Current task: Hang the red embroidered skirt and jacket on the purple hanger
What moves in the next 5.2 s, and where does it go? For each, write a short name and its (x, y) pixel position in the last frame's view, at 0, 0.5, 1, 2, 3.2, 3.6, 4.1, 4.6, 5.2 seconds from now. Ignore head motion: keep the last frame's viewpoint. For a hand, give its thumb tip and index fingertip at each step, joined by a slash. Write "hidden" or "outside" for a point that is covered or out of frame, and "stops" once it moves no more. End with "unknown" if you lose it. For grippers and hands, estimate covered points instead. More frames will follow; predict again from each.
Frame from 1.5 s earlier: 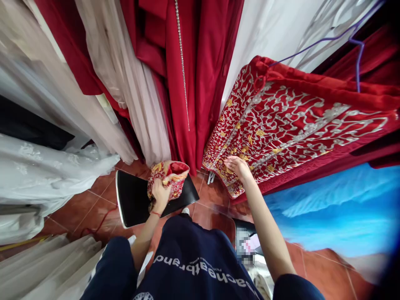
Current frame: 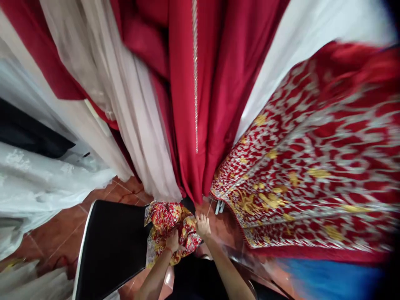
red and gold embroidered jacket: (171, 228) (182, 216) stops
red embroidered skirt: (306, 158) (306, 158) (322, 179) (347, 169) (344, 172) (338, 172) (335, 172) (341, 172) (358, 169)
right hand: (195, 223)/(193, 213) (328, 192)/(318, 179) outside outside outside outside outside unknown

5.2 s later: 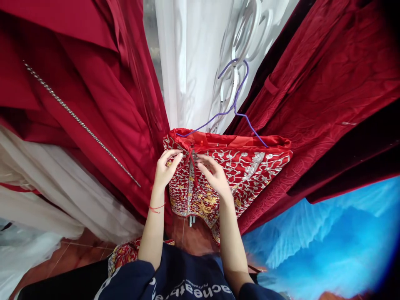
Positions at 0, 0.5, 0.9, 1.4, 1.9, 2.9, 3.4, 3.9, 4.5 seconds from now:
left hand: (181, 155)/(182, 152) (189, 147)/(189, 151) (180, 157)/(179, 155) (162, 169)/(163, 164) (188, 150)/(195, 144) (192, 149)/(193, 152) outside unknown
right hand: (199, 164)/(198, 157) (194, 153)/(194, 153) (211, 162)/(214, 162) (248, 167)/(249, 169) (185, 166)/(182, 157) (191, 155)/(194, 160) (190, 153)/(194, 157) stops

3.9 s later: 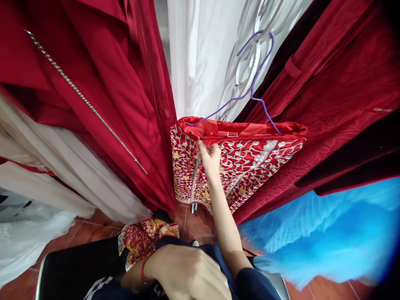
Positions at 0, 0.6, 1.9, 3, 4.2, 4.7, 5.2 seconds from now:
red embroidered skirt: (226, 163) (230, 166) (227, 165) (226, 163) (212, 174) (216, 174) (215, 181)
right hand: (199, 141)/(202, 146) (201, 138)/(201, 144) (195, 163)/(195, 169) (197, 175)/(195, 178) (270, 145)/(302, 138) (307, 133)/(306, 130) (266, 166)/(268, 176)

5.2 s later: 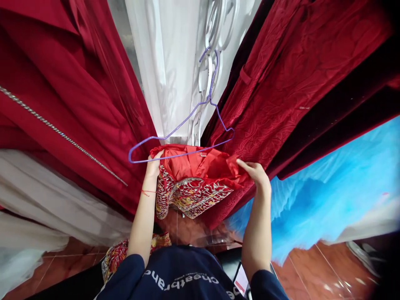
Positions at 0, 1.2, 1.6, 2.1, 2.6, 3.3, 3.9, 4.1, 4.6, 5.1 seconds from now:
red embroidered skirt: (195, 182) (197, 202) (192, 199) (193, 205) (196, 213) (203, 209) (187, 216) (131, 276) outside (96, 299)
left hand: (165, 149)/(163, 150) (188, 207)/(170, 185) (210, 218)/(189, 200) (173, 206)/(177, 200) (171, 195)/(171, 192) (178, 189)/(178, 191) (196, 209)/(185, 210) (137, 246)/(118, 250) outside outside

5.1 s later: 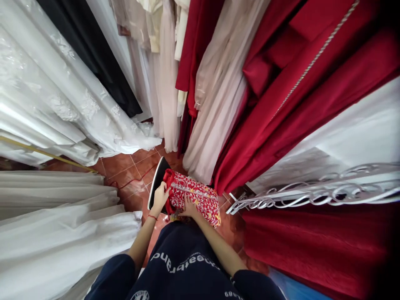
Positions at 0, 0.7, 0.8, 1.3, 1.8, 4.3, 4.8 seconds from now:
red and gold embroidered jacket: (178, 218) hidden hidden hidden hidden (200, 198) (191, 189)
red embroidered skirt: (191, 196) (172, 187) (174, 189) (176, 187) (177, 187) hidden hidden
right hand: (178, 214)/(182, 193) (141, 203)/(139, 188) (141, 205)/(138, 193) (191, 184)/(187, 185) (172, 191)/(169, 190) unknown

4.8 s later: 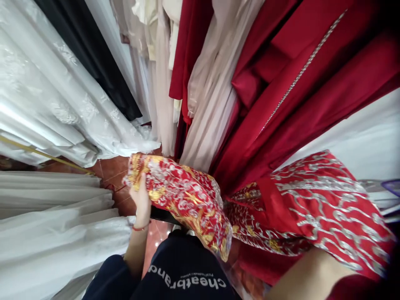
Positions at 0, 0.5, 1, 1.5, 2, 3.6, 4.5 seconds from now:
red and gold embroidered jacket: (181, 198) (148, 187) (148, 187) (154, 183) stops
red embroidered skirt: hidden (243, 193) (229, 200) (256, 226) (333, 297) (342, 271) (354, 257)
left hand: (142, 174)/(140, 172) (125, 180)/(116, 179) (158, 176)/(142, 172) unknown

